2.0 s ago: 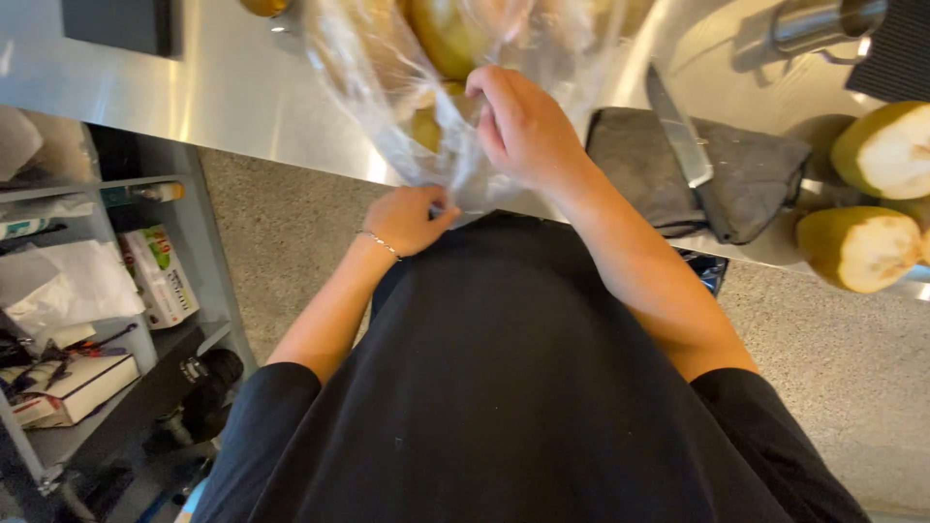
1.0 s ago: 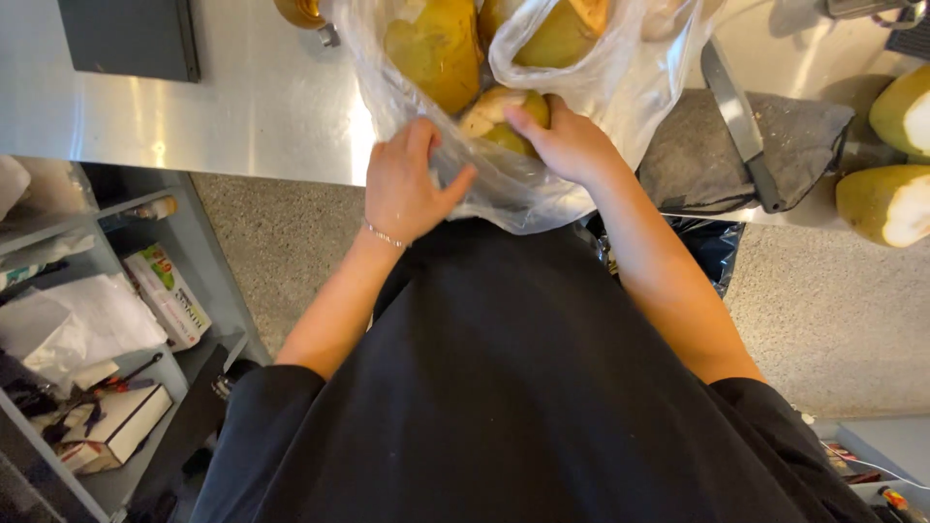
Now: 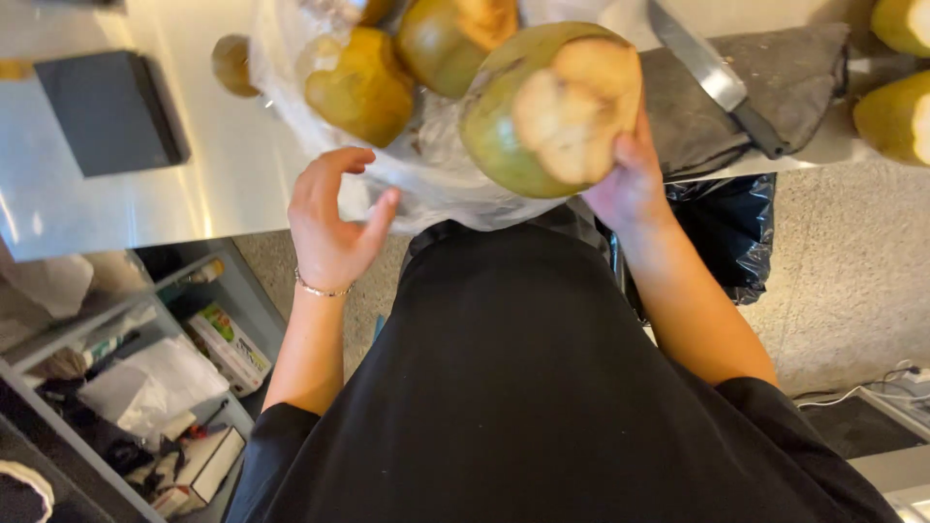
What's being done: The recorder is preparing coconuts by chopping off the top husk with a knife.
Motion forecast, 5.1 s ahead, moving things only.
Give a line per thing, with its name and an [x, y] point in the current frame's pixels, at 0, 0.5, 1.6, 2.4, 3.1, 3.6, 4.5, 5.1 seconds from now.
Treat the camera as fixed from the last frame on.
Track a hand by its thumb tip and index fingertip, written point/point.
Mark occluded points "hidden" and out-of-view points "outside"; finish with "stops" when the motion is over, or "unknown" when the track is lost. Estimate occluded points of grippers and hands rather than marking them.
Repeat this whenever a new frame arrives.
green coconut: [551, 109] [664, 141] [708, 96] [737, 98] [738, 99] [740, 103] [746, 102] [755, 83]
large black-handled knife: [718, 78] [718, 78] [781, 94] [754, 92] [725, 108] [711, 111] [700, 109] [722, 97]
left hand: [405, 192]/[371, 161] [697, 180]/[654, 75] [741, 138]/[777, 46] [806, 119]/[821, 69] [804, 117]/[823, 69] [804, 113]/[826, 64] [816, 103]/[839, 49] [821, 90]/[840, 37]
right hand: [605, 152]/[614, 54] [801, 168]/[760, 129] [828, 170]/[833, 150] [813, 160]/[828, 156] [789, 176]/[803, 164] [766, 165]/[775, 164] [753, 165]/[760, 161] [770, 164]/[783, 161]

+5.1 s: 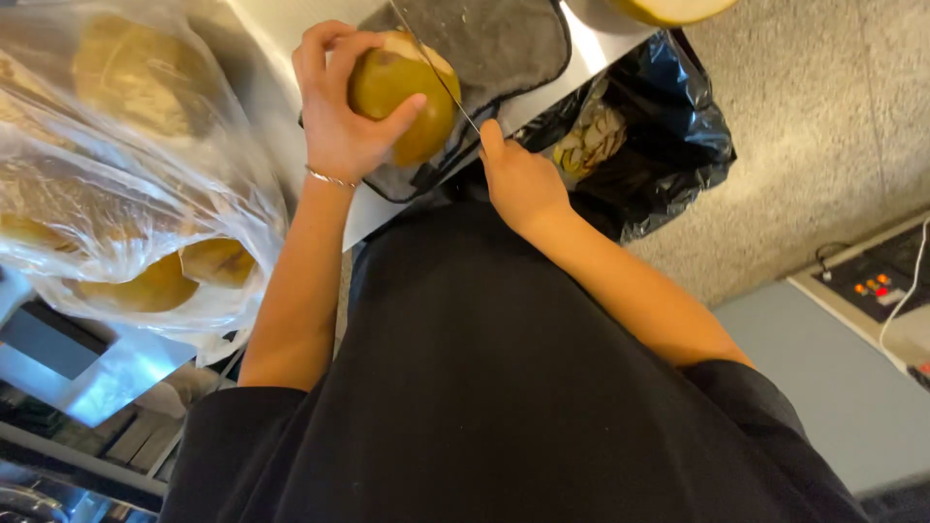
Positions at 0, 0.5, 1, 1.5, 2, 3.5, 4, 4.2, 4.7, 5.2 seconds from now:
green coconut: [403, 96] [405, 100] [408, 93] [407, 102] [396, 102] [394, 137] [426, 97] [434, 95] [428, 89] [430, 83]
large black-handled knife: [443, 81] [449, 107] [439, 83] [468, 78] [436, 71] [531, 78] [474, 90] [467, 78] [455, 68] [451, 59]
left hand: [417, 104]/[380, 55] [435, 112]/[395, 57] [429, 114]/[394, 58] [441, 155]/[390, 88] [454, 149]/[404, 75] [430, 173]/[348, 112] [458, 122]/[390, 66] [468, 122]/[407, 66] [465, 112]/[412, 59] [467, 114]/[425, 62]
right hand: [482, 155]/[494, 144] [499, 188]/[509, 176] [479, 141]/[486, 127] [506, 164]/[519, 151] [472, 151]/[487, 139] [554, 165]/[570, 153] [508, 161]/[521, 144] [503, 159]/[513, 138] [496, 156]/[511, 146] [497, 154]/[507, 142]

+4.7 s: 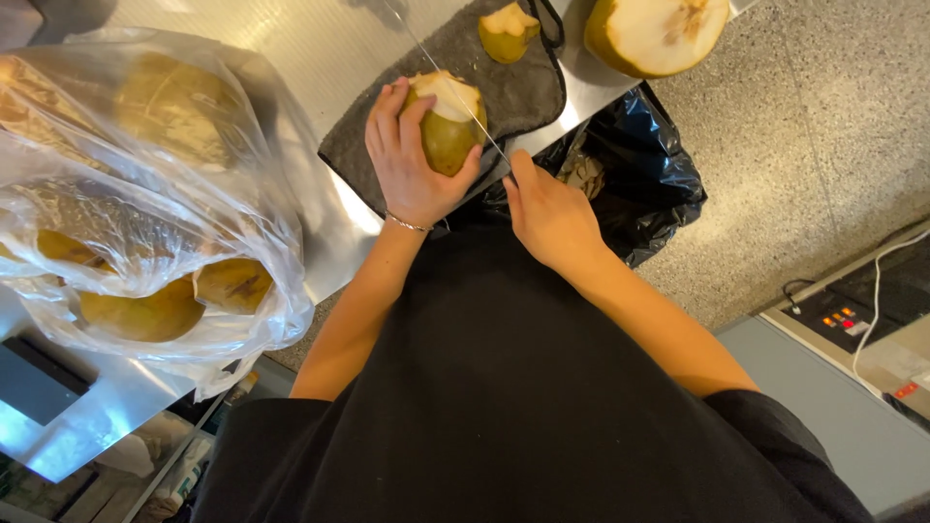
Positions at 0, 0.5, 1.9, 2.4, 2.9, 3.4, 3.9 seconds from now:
green coconut: [440, 123] [442, 118] [449, 109] [448, 122] [429, 135] [417, 126] [421, 113]
large black-handled knife: [465, 105] [461, 97] [474, 94] [479, 95] [513, 97] [446, 111] [448, 94]
left hand: [473, 143]/[427, 97] [475, 144]/[438, 99] [472, 132]/[438, 83] [461, 152]/[432, 96] [442, 164]/[399, 104] [444, 131]/[390, 91] [451, 131]/[395, 87]
right hand: [503, 182]/[517, 172] [503, 180]/[512, 169] [509, 155]/[517, 146] [496, 149]/[511, 133] [533, 181]/[546, 164] [481, 178]/[495, 170] [487, 175]/[502, 168]

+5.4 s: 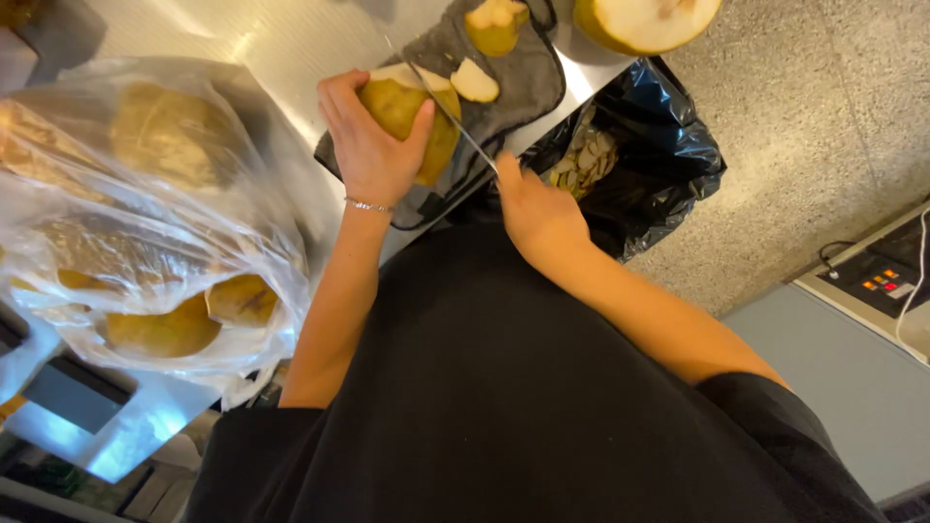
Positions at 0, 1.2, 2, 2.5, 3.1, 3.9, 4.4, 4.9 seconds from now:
green coconut: [410, 122] [412, 122] [424, 131] [387, 157] [406, 125] [409, 101] [399, 101] [406, 83]
large black-handled knife: [453, 119] [442, 94] [462, 95] [478, 80] [451, 97] [450, 112] [441, 94] [436, 42]
left hand: [428, 107]/[365, 75] [433, 119]/[380, 83] [451, 131]/[400, 92] [391, 186]/[349, 149] [442, 138]/[383, 97] [437, 114]/[385, 73] [431, 105]/[383, 59] [447, 133]/[377, 21]
right hand: [498, 182]/[506, 169] [496, 155]/[491, 140] [489, 143]/[502, 130] [482, 158]/[483, 143] [486, 173]/[500, 160] [478, 173]/[491, 167] [464, 157]/[476, 144] [469, 141]/[485, 134]

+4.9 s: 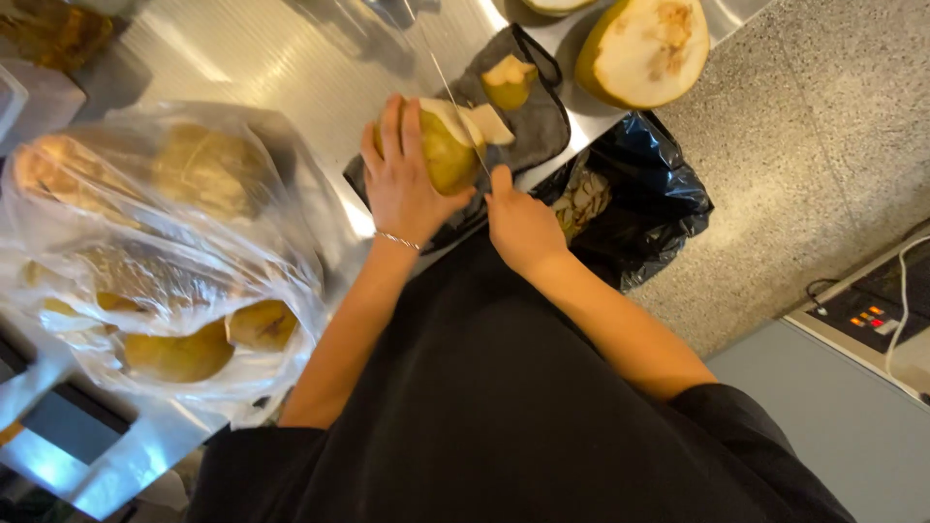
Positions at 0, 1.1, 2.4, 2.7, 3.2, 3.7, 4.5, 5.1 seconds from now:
green coconut: [433, 148] [444, 143] [417, 182] [406, 183] [409, 167] [408, 166] [406, 160] [414, 161]
large black-handled knife: [459, 113] [486, 151] [478, 151] [472, 162] [479, 131] [436, 151] [449, 170] [450, 162]
left hand: [467, 190]/[412, 99] [472, 192]/[420, 102] [448, 214]/[382, 149] [433, 207]/[393, 158] [443, 201]/[389, 149] [443, 185]/[392, 148] [444, 178]/[395, 143] [448, 177]/[407, 142]
right hand: [486, 197]/[501, 191] [513, 235]/[526, 211] [494, 217]/[498, 199] [497, 208]/[500, 214] [497, 204]/[509, 195] [466, 214]/[481, 199] [484, 225]/[493, 211] [472, 209]/[483, 201]

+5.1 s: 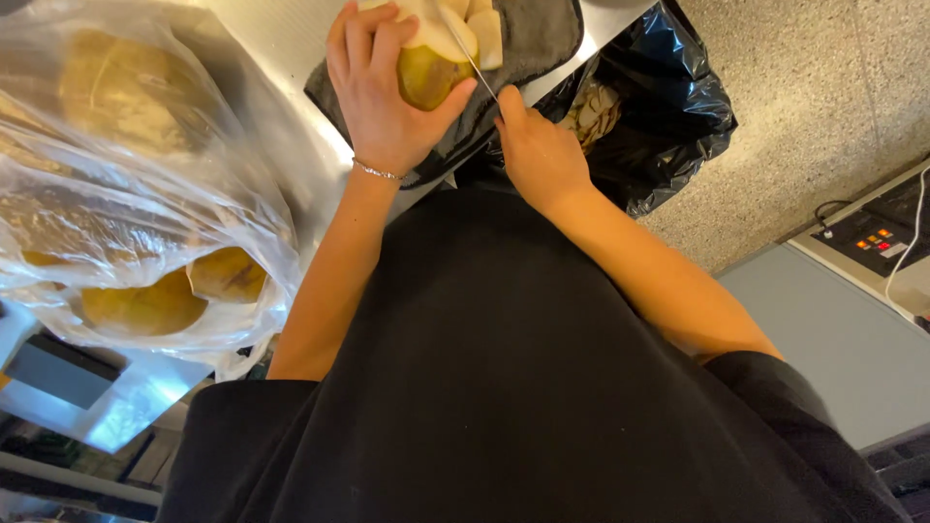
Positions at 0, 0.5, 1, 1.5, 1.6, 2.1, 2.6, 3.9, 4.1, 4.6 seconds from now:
green coconut: [423, 55] [428, 39] [433, 46] [430, 60] [431, 67] [413, 75] [415, 99] [448, 65] [448, 57] [453, 46]
large black-handled knife: [468, 58] [482, 70] [478, 66] [478, 39] [473, 25] [552, 26] [512, 38] [469, 37] [482, 64] [478, 40]
left hand: [467, 79]/[412, 25] [463, 67]/[410, 5] [468, 76]/[414, 17] [455, 97]/[407, 30] [452, 97]/[405, 31] [459, 124]/[382, 29] [435, 136]/[364, 57] [479, 73]/[442, 27] [478, 68]/[445, 20] [481, 61]/[446, 13]
right hand: [494, 124]/[509, 114] [501, 123]/[515, 114] [512, 146]/[526, 134] [511, 130]/[528, 107] [505, 105]/[524, 69] [561, 127]/[572, 112] [532, 138]/[541, 125] [518, 121]/[523, 106] [530, 157]/[539, 137] [514, 120]/[524, 103]

